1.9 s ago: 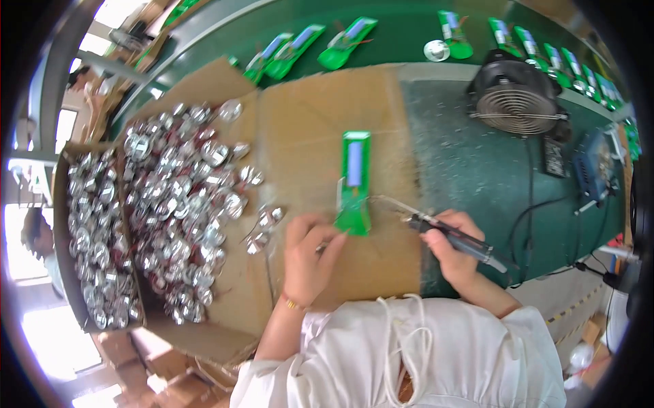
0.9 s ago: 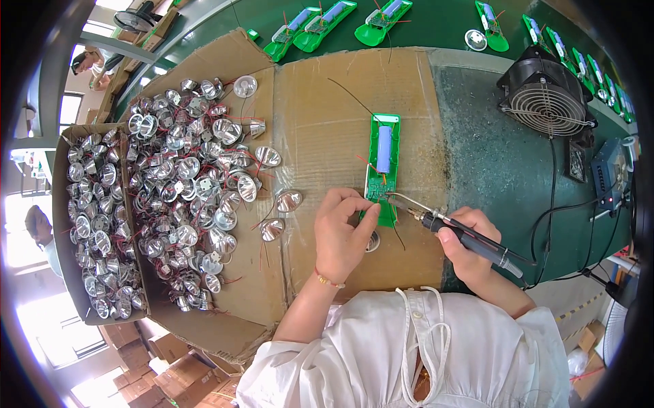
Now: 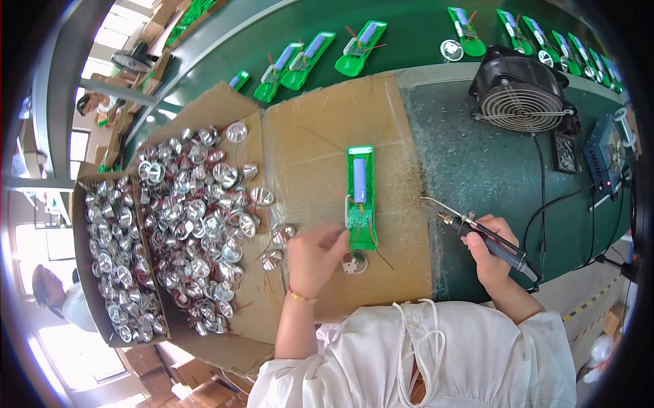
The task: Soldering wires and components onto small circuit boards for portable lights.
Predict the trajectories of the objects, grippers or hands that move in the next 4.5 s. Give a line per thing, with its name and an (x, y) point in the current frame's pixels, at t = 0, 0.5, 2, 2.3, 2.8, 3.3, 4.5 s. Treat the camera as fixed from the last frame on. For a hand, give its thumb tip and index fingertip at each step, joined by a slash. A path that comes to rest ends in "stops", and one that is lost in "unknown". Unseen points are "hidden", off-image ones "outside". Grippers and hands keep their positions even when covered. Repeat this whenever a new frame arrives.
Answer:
soldering iron: (488, 241) (488, 234) (394, 237) (395, 235) (393, 223) (477, 252) (481, 276)
green light housing with battery: (360, 197) (433, 41) stops
green light housing with battery: (361, 48) (361, 48) (384, 213) (384, 211) (382, 199) stops
silver reflector cup with wires: (355, 262) (436, 74) stops
silver reflector cup with wires: (272, 260) (272, 260) (272, 260) (272, 260) (272, 260) hidden (331, 253)
left hand: (344, 232)/(341, 231) (367, 50)/(335, 40) (364, 241)/(363, 234) (370, 246)/(369, 235) (369, 231)/(366, 221) (312, 214)/(292, 224) (332, 220)/(329, 222)
right hand: (468, 234)/(474, 229) (463, 223)/(470, 219) (395, 239)/(383, 223) (391, 237)/(385, 218) (379, 225)/(379, 197) (458, 246)/(469, 223) (461, 276)/(468, 255)

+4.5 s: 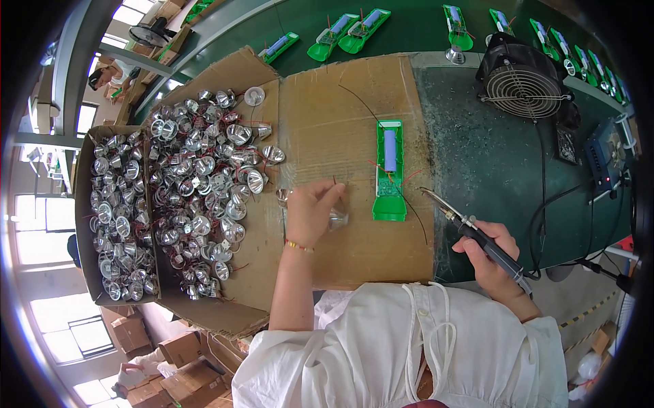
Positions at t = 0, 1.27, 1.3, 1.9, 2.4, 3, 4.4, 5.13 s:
soldering iron: (484, 244) (469, 230) (469, 231) (464, 226) (473, 224) (492, 210) (506, 208) (469, 229)
green light housing with battery: (389, 170) (389, 170) (389, 170) (389, 170) (389, 168) (430, 67) (454, 24) (454, 24)
green light housing with battery: (364, 31) (364, 31) (364, 31) (364, 31) (364, 31) (364, 31) (364, 31) (382, 164)
silver reflector cup with wires: (336, 218) (362, 211) (361, 211) hidden hidden (417, 100) (428, 42) (428, 42)
silver reflector cup with wires: (284, 196) (284, 196) (284, 196) (284, 196) (284, 196) (284, 196) (284, 196) (341, 209)
left hand: (339, 186)/(336, 189) (381, 199)/(377, 203) (381, 199)/(377, 203) (382, 196)/(379, 204) (379, 195)/(375, 204) (414, 85)/(404, 92) (296, 208)/(286, 189) (364, 195)/(359, 195)
right hand: (465, 243)/(472, 222) (450, 225)/(455, 214) (449, 226)/(455, 214) (439, 219)/(445, 213) (453, 215)/(456, 208) (476, 200)/(480, 197) (492, 196)/(490, 191) (447, 225)/(455, 209)

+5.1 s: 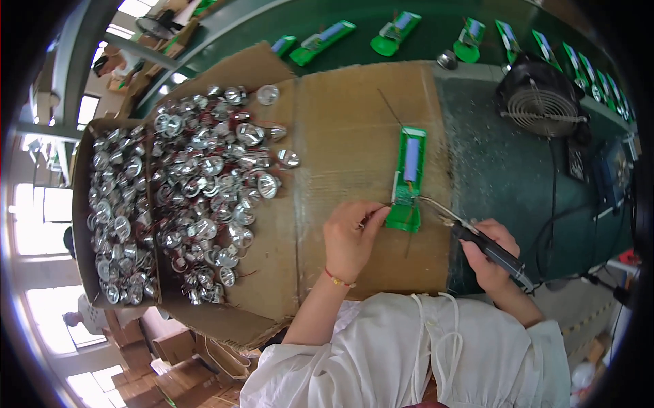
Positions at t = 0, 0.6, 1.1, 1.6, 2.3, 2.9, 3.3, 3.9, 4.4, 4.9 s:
soldering iron: (486, 248) (479, 247) (476, 242) (487, 247) (488, 249) (486, 251) (484, 247) (482, 244) (495, 240) (509, 233)
green light housing with battery: (408, 180) (411, 179) (411, 179) (411, 179) (411, 179) (411, 179) (411, 179) (411, 179) (411, 179) (415, 147)
silver reflector cup with wires: (362, 223) (382, 219) (381, 216) (378, 217) (380, 222) (388, 219) (388, 218) (389, 215) (391, 214) (389, 129)
left hand: (383, 209)/(378, 208) (398, 209)/(393, 211) (397, 206)/(390, 211) (392, 208)/(383, 210) (396, 212)/(392, 212) (401, 214)/(395, 216) (403, 214)/(396, 216) (402, 213)/(395, 216) (400, 213)/(392, 215) (389, 178)/(385, 188)
right hand: (465, 243)/(473, 228) (459, 241)/(466, 230) (455, 234)/(461, 228) (464, 234)/(470, 228) (465, 238)/(470, 231) (460, 242)/(468, 234) (462, 240)/(469, 232) (462, 238)/(468, 231) (478, 231)/(483, 224) (489, 219)/(493, 216)

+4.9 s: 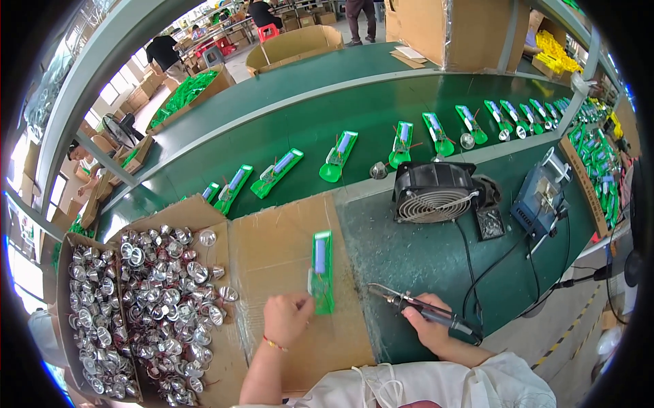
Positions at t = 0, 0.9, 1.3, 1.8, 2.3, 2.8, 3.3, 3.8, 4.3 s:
soldering iron: (429, 312) (429, 314) (425, 308) (351, 327) (345, 319) (342, 319) (411, 317) (412, 326) (406, 329)
green light housing with battery: (322, 271) (316, 142) (320, 164) stops
green light housing with battery: (338, 156) (338, 156) (314, 274) (324, 304) (326, 301) (326, 300) (327, 283) stops
silver reflector cup with wires: (291, 260) (287, 171) (295, 186) stops
left hand: (309, 297)/(309, 304) (324, 171)/(317, 172) (306, 305)/(299, 309) (320, 325)/(318, 319) (319, 323)/(318, 316) (318, 326)/(318, 319) (285, 295)/(274, 294) (240, 298)/(237, 297) (312, 310)/(310, 308)
right hand: (406, 308)/(411, 304) (401, 310)/(408, 303) (405, 304)/(408, 301) (340, 330)/(337, 308) (332, 318)/(326, 298) (335, 320)/(326, 302) (387, 316)/(394, 296) (393, 319)/(399, 305) (383, 326)/(385, 313)

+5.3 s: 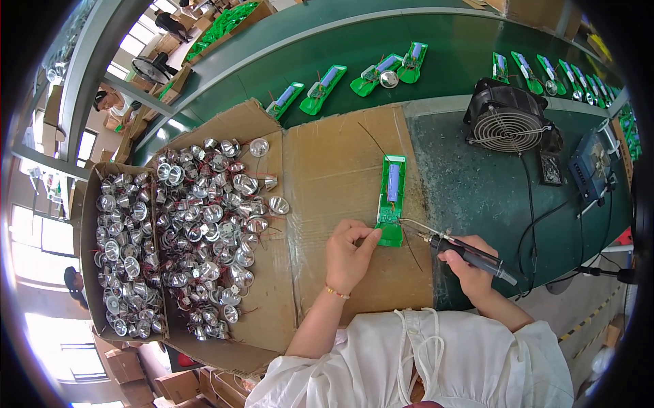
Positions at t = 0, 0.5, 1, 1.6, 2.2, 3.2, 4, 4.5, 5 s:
soldering iron: (468, 256) (463, 257) (460, 253) (460, 250) (465, 247) (475, 245) (481, 237) (483, 230) (487, 232)
green light housing with battery: (390, 201) (390, 201) (390, 201) (390, 201) (390, 199) (489, 68) stops
silver reflector cup with wires: (359, 243) (360, 238) (366, 233) (365, 230) (364, 229) (462, 84) stops
left hand: (377, 231)/(374, 230) (378, 228)/(373, 228) (382, 224)/(376, 226) (380, 222)/(375, 224) (379, 222)/(375, 225) (422, 65)/(418, 64) (306, 184)/(285, 172) (289, 216)/(283, 208) (344, 234)/(344, 210)
right hand: (447, 251)/(450, 241) (443, 252)/(448, 243) (439, 249)/(444, 241) (439, 243)/(443, 236) (445, 238)/(448, 231) (455, 238)/(462, 233) (462, 228)/(465, 224) (468, 221)/(470, 218) (470, 223)/(471, 219)

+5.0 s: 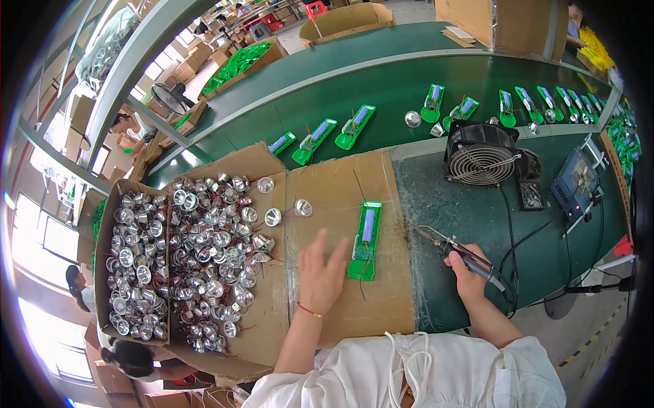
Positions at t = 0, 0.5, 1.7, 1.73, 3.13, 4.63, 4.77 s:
soldering iron: (469, 260) (470, 261) (472, 264) (472, 264) (442, 286) (428, 278) (427, 278)
silver reflector cup with wires: (294, 257) (301, 266) (315, 251) (315, 252) (337, 273) hidden hidden
left hand: (338, 264)/(338, 243) (308, 275)/(267, 263) (325, 267)/(328, 255) (323, 266)/(327, 255) (353, 263)/(351, 264) stops
right hand: (452, 253)/(454, 250) (452, 252)/(454, 249) (452, 253)/(454, 250) (452, 253)/(454, 250) (424, 281)/(429, 271) (407, 272)/(411, 268) (405, 271)/(409, 268)

